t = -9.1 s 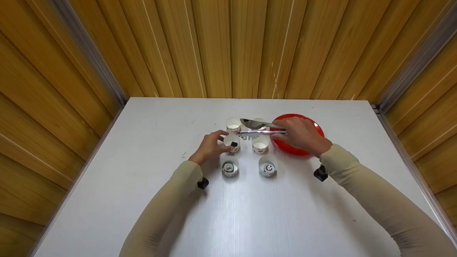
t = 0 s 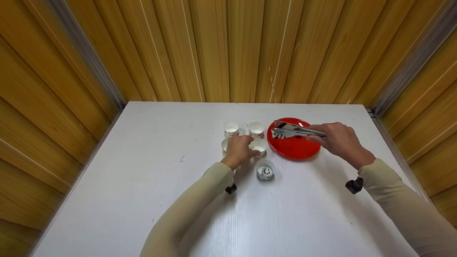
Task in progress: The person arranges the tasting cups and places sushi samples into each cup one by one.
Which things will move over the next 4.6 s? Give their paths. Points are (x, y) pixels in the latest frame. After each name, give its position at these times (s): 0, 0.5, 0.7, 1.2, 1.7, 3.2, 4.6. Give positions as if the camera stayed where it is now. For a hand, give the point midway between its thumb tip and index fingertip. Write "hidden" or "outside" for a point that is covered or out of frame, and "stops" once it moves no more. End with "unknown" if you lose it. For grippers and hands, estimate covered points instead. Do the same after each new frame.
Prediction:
metal tongs: (297, 131) (289, 137) (286, 139) (282, 140) (280, 142) (286, 138) (299, 127)
sushi roll with orange-red filling: (277, 128) (267, 137) (263, 139) (259, 142) (256, 144) stops
left hand: (261, 151) (260, 151) (261, 151) (261, 151) (261, 152) (260, 147) (243, 128)
right hand: (312, 137) (302, 144) (300, 145) (294, 148) (292, 150) (299, 146) (313, 134)

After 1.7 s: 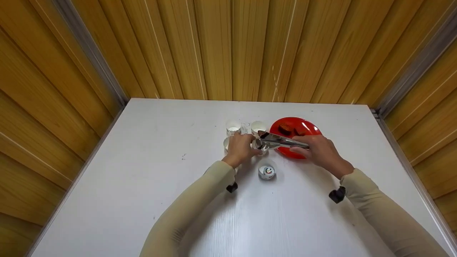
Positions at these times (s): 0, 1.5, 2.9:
metal tongs: (282, 141) (288, 138) (302, 127)
left hand: (263, 151) (262, 147) (245, 127)
right hand: (294, 150) (301, 146) (316, 134)

